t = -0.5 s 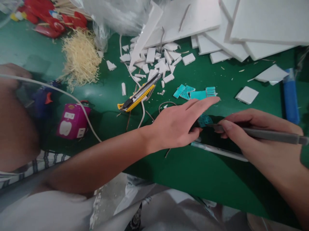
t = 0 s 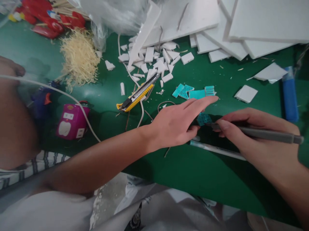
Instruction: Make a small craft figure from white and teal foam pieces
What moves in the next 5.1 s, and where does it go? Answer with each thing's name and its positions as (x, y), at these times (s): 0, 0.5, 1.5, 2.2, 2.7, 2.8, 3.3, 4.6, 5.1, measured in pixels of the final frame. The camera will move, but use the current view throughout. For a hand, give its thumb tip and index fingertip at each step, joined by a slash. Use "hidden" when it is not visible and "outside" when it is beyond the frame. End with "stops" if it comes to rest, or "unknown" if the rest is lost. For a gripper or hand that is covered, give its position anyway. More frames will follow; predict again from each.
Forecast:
grey marker pen: (256, 132) (253, 132) (284, 128) (283, 131) (288, 132) (290, 133) (286, 133) (241, 147) (235, 152)
grey pen cap: (197, 138) (197, 138) (196, 138) (197, 130) (205, 121) (206, 123) (212, 125) (202, 134) (197, 137)
left hand: (192, 124)/(214, 100) (192, 124)/(213, 100) (192, 133)/(190, 129) (194, 131)/(188, 130) (201, 123)/(198, 121) (203, 124)/(199, 122) (208, 127)/(204, 125) (201, 134)/(201, 133) (195, 127)/(192, 122)
right hand: (217, 120)/(219, 125) (216, 120)/(217, 125) (244, 109)/(240, 114) (229, 117)/(230, 121) (239, 118)/(236, 121) (238, 119)/(235, 121) (231, 123)/(234, 124) unknown

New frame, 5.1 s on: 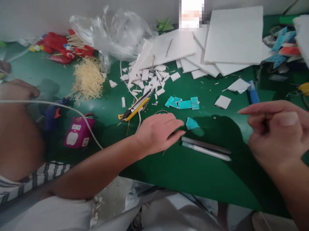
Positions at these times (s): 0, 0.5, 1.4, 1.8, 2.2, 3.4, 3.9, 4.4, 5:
pointed teal and white foam piece: (192, 123) (192, 123) (192, 123) (192, 123) (192, 123) (193, 124) (197, 121) (197, 120) (198, 118)
notched teal and white foam piece: (176, 103) (176, 103) (176, 103) (176, 103) (176, 105) (173, 109) (173, 118) (175, 122) (175, 120)
left hand: (182, 130)/(180, 127) (167, 125)/(168, 125) (166, 114)/(168, 104) (165, 113)/(176, 89) (173, 111)/(182, 92) (173, 113)/(180, 93) (171, 123)/(185, 105) (175, 125)/(185, 109) (174, 119)/(178, 103)
right hand: (266, 110)/(240, 113) (274, 112)/(281, 74) (219, 107)/(225, 86) (198, 126)/(187, 110) (198, 127)/(184, 111) (198, 126)/(184, 113) (199, 125)/(191, 108) (200, 124)/(194, 107) (201, 122)/(195, 106)

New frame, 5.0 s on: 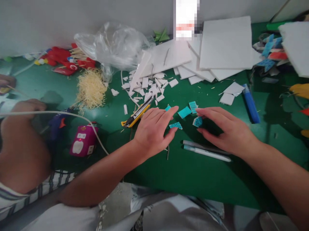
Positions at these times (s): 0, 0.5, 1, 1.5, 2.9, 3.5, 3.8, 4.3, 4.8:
narrow teal and white foam rectangle: (168, 108) (168, 108) (168, 108) (168, 108) (168, 108) (168, 108) (168, 108) (167, 110) (182, 120)
left hand: (175, 124)/(178, 110) (190, 139)/(199, 123) (184, 131)/(192, 117) (177, 125)/(183, 110) (176, 130)/(179, 111) (171, 121)/(177, 109) (177, 128)/(179, 113) (164, 114)/(166, 101) (176, 121)/(184, 112)
right hand: (201, 126)/(194, 112) (200, 127)/(195, 111) (198, 126)/(197, 109) (207, 120)/(199, 107) (201, 125)/(195, 114) (201, 125)/(195, 115) (199, 125)/(194, 116) stops

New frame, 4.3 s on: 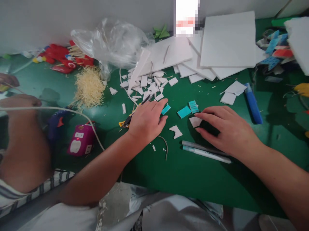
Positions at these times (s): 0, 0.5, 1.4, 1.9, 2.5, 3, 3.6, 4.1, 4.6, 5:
pointed teal and white foam piece: (195, 121) (195, 121) (196, 122) (197, 123) (195, 122) (193, 122) (194, 124) (199, 127) stops
narrow teal and white foam rectangle: (166, 110) (181, 120) (194, 124) (192, 124) (184, 128) stops
wide teal and white foam rectangle: (184, 112) (184, 112) (184, 112) (184, 112) (184, 112) (184, 112) (184, 112) (184, 112) (183, 113) (188, 119)
left hand: (162, 113)/(165, 100) (175, 121)/(183, 112) (193, 132)/(194, 119) (174, 135)/(177, 113) (170, 132)/(177, 115) (173, 135)/(177, 115) (160, 117)/(161, 100) (145, 106)/(148, 94) (166, 126)/(170, 111) (167, 125)/(171, 111)
right hand: (198, 125)/(195, 116) (199, 126)/(196, 117) (195, 130)/(190, 119) (196, 128)/(188, 117) (187, 131)/(183, 124) (192, 122)/(186, 112) (199, 126)/(194, 121) (200, 127)/(195, 123) (188, 117)/(179, 110) (190, 120)/(181, 112)

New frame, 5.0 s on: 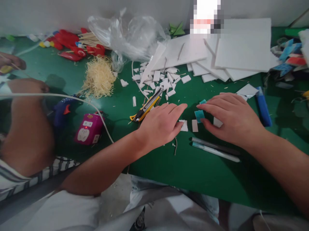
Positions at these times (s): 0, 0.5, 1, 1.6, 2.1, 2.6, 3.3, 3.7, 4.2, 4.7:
wide teal and white foam rectangle: (199, 116) (201, 118) (203, 120) (207, 122) (206, 123) (211, 124) stops
striped teal and white foam piece: (203, 102) (203, 102) (203, 102) (203, 102) (203, 102) (203, 102) (204, 106) (201, 102) (199, 106) (210, 102)
left hand: (180, 120)/(185, 107) (181, 122)/(186, 108) (181, 122)/(186, 110) (182, 122)/(186, 111) (182, 123)/(186, 112) (184, 127)/(188, 113) (184, 125)/(187, 112) (184, 124)/(187, 112) (185, 131)/(190, 115) (194, 131)/(201, 114)
right hand: (203, 117)/(195, 109) (202, 120)/(193, 112) (203, 120)/(195, 113) (208, 125)/(201, 118) (210, 123)/(212, 124) (213, 125)/(207, 120) (203, 109)/(191, 105) (202, 103)/(198, 100) (200, 113)/(193, 100) (210, 106)/(206, 84)

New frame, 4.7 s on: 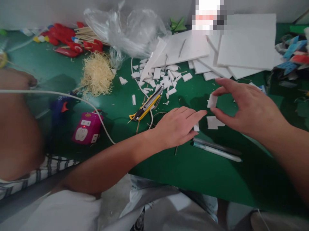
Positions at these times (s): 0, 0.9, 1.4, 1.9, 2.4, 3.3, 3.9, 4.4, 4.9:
narrow teal and white foam rectangle: (196, 126) (193, 123) stops
striped teal and white foam piece: (212, 101) (201, 122) stops
thin grey-brown string: (176, 150) (176, 150) (176, 150) (176, 150) (176, 150) (176, 150) (177, 150) (179, 142) (182, 134)
left hand: (195, 130)/(203, 114) (190, 125)/(197, 114) (184, 122)/(187, 119) (184, 126)/(192, 114) (185, 124)/(190, 114) (185, 124)/(190, 114) (176, 146)/(175, 150) (182, 142)/(181, 149) (171, 134)/(171, 136)
right hand: (212, 106)/(209, 82) (203, 126)/(193, 107) (220, 114)/(216, 94) (227, 117)/(222, 101) (223, 123)/(218, 107) (226, 126)/(218, 113) (243, 110)/(237, 103) (244, 111)/(237, 104) (240, 113)/(232, 109)

